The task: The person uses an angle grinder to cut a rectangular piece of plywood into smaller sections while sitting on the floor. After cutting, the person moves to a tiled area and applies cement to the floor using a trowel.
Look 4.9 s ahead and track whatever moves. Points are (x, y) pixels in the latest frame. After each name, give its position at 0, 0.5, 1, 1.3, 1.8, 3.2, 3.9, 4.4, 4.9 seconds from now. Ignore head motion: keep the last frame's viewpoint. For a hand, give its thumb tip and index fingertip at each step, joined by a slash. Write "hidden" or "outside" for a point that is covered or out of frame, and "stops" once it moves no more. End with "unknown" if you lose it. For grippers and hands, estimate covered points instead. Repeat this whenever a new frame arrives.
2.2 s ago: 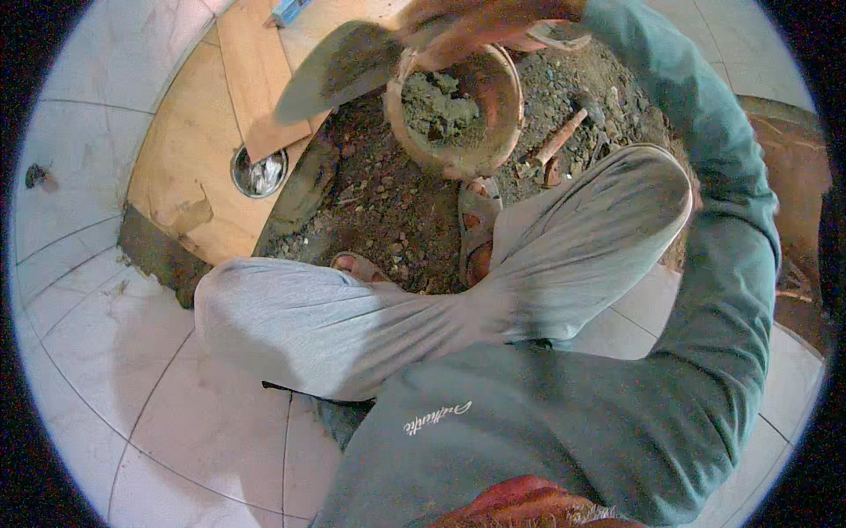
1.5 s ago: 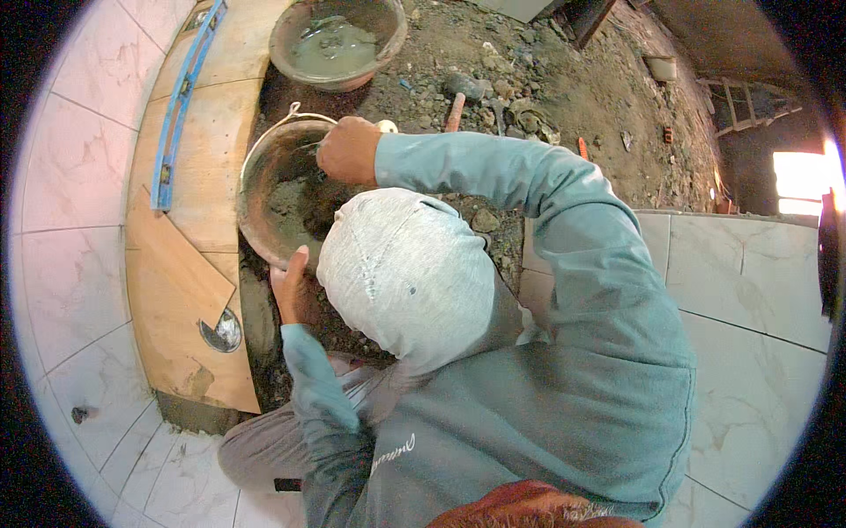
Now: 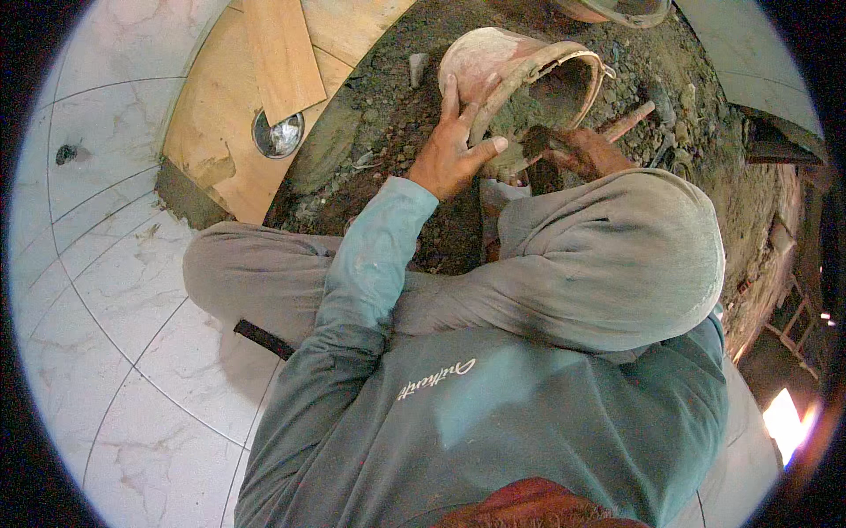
pointed steel trowel: (529, 143) (522, 90) (590, 61) (489, 22) (452, 32) (226, 194) (238, 208) (241, 233) (216, 211)
pinkish mortar bucket with pale handle: (521, 95) (501, 67) (496, 78) stops
left hand: (507, 145)/(494, 80) (451, 90)/(389, 62) (260, 278)/(255, 280) (240, 255)/(243, 254) (211, 290)/(215, 287) (334, 259)/(318, 251) (335, 257)/(318, 251) (331, 257)/(316, 251) (329, 261)/(314, 254)
right hand: (556, 159)/(553, 142) (571, 132)/(567, 122) (640, 81)/(628, 63) (571, 46)/(555, 30) (530, 50)/(529, 40) (234, 161)/(225, 153) (232, 203)/(249, 179) (243, 208)/(240, 192) (211, 198)/(229, 184)

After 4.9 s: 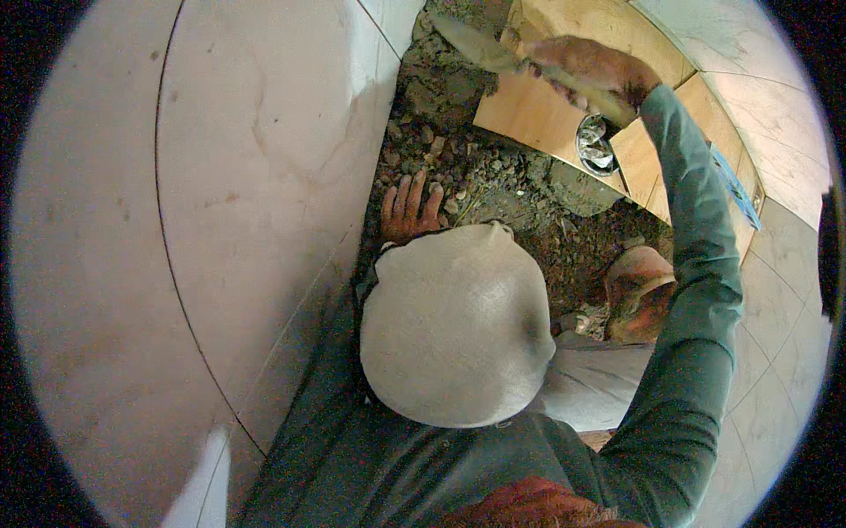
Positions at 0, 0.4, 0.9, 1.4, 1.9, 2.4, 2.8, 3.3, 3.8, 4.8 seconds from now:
pointed steel trowel: (492, 53) (484, 79) (509, 18) outside outside outside outside outside (486, 71) (576, 117)
right hand: (534, 61)/(535, 76) (539, 111)/(538, 84) (562, 51)/(562, 33) outside outside outside outside outside (553, 138)/(554, 117) (627, 184)/(630, 144)

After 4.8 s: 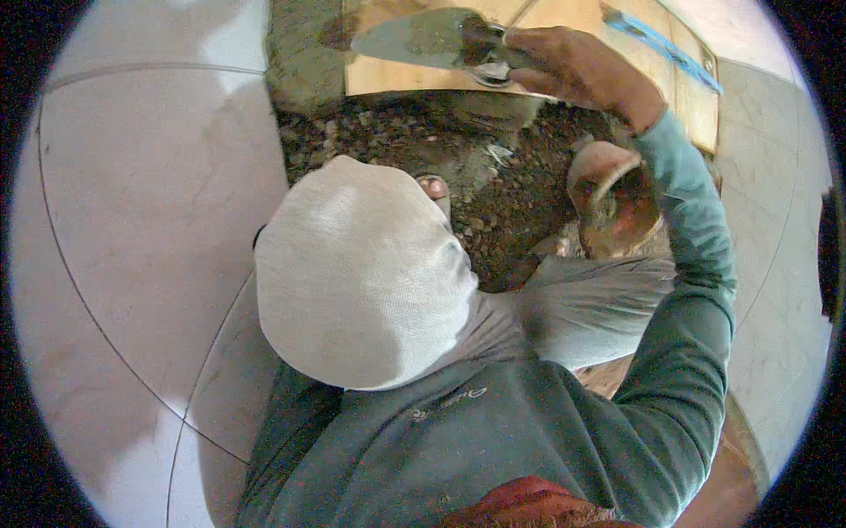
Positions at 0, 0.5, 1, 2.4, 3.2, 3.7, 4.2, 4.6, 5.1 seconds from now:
pointed steel trowel: (436, 40) (674, 222) (625, 204) (626, 215) (657, 150) outside outside outside outside
pinkish mortar bucket with pale handle: (616, 201) (616, 201) (591, 180) (592, 180) (599, 235) stops
left hand: (356, 166)/(344, 146) (329, 29)/(327, 16) (602, 197)/(582, 160) (612, 228)/(605, 192) (361, 163)/(359, 133) (337, 161)/(319, 141) (346, 163)/(324, 144) stops
right hand: (523, 81)/(510, 40) (691, 261)/(698, 248) (650, 233)/(649, 219) (619, 261)/(610, 255) (689, 216)/(688, 188) outside outside outside outside

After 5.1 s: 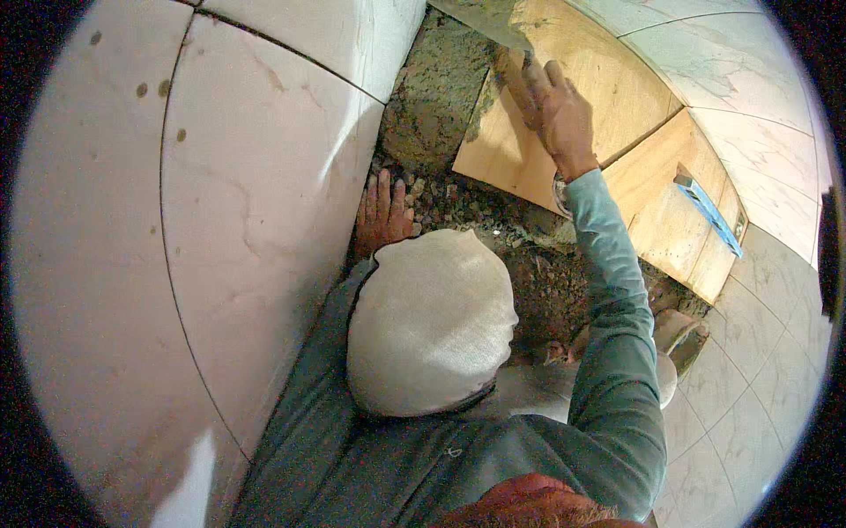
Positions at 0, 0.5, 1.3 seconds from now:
pointed steel trowel: (496, 22) (485, 66) (461, 136)
right hand: (530, 86)/(535, 63) (521, 125)/(527, 100) (520, 172)/(521, 149)

